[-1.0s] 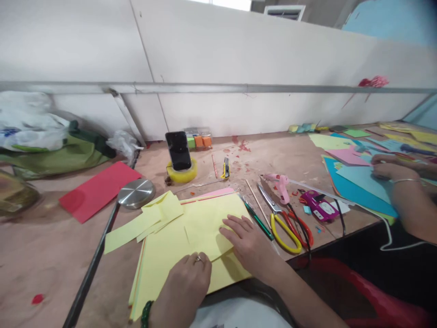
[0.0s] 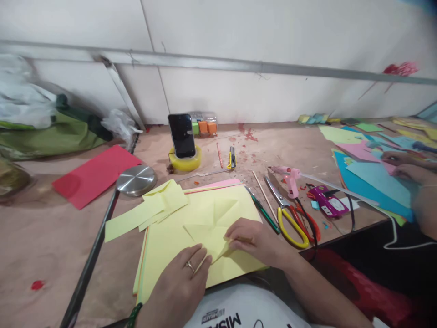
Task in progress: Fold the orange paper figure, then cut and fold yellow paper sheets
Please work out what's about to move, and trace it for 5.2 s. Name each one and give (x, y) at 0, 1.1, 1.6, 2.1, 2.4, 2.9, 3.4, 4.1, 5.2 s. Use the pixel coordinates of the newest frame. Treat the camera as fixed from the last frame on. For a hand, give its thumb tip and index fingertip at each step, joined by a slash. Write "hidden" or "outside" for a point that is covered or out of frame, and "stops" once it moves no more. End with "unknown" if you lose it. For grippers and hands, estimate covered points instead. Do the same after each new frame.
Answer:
left hand: (202, 270)/(213, 259) (202, 269)/(215, 260) (202, 269)/(215, 261) (205, 270)/(219, 262) (204, 271)/(218, 263) (205, 274)/(222, 261) (206, 274)/(218, 265) (185, 241)/(200, 239) (202, 268)/(211, 256)
right hand: (229, 243)/(228, 248) (218, 232)/(225, 232) (217, 231)/(225, 232) (221, 244)/(218, 213) (236, 231)/(231, 206) (225, 241)/(226, 209) (253, 221)/(245, 198) (246, 236)/(240, 245) (236, 258)/(225, 265)

